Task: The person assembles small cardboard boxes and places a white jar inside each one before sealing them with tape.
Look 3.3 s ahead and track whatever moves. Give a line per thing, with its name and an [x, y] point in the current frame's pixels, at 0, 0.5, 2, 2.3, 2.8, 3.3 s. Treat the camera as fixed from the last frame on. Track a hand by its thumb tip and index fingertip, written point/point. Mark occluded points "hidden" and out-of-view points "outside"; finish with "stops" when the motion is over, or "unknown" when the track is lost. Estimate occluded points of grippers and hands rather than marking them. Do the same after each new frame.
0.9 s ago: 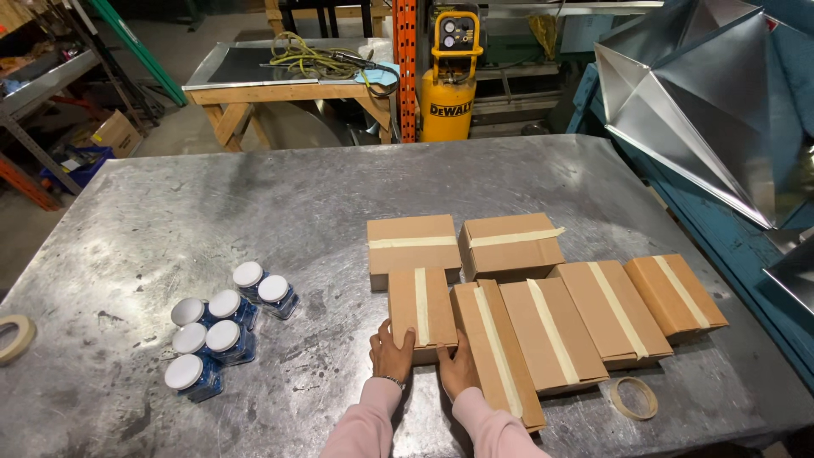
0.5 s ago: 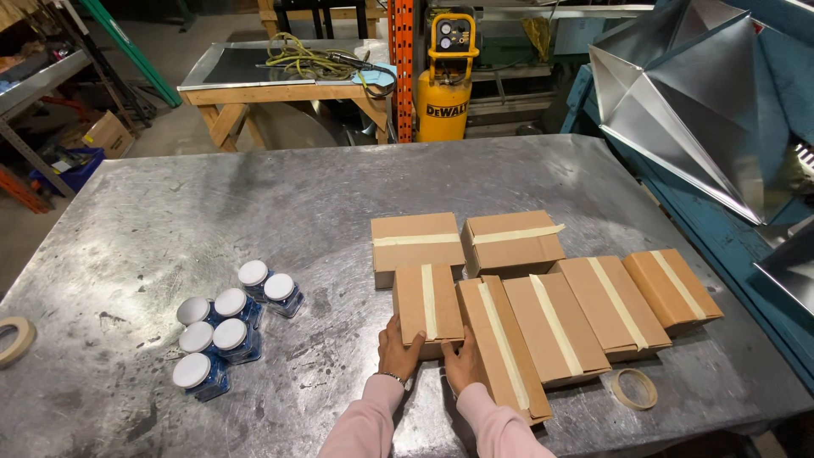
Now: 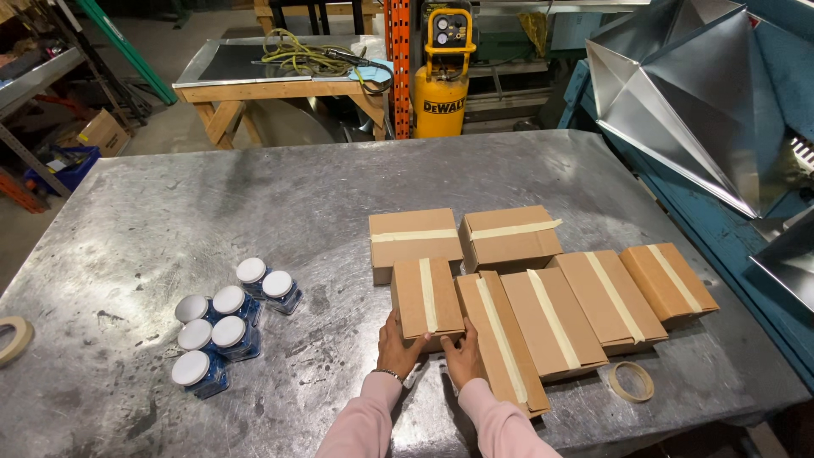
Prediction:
left hand: [427, 335]/[394, 307] [422, 331]/[396, 308] [430, 273]/[425, 260] [429, 284]/[419, 259] [429, 296]/[403, 269] [391, 338]/[379, 311]
right hand: [445, 335]/[468, 317] [443, 338]/[463, 317] [440, 363]/[437, 323] [438, 363]/[437, 325] [441, 363]/[437, 324] [445, 354]/[449, 323]

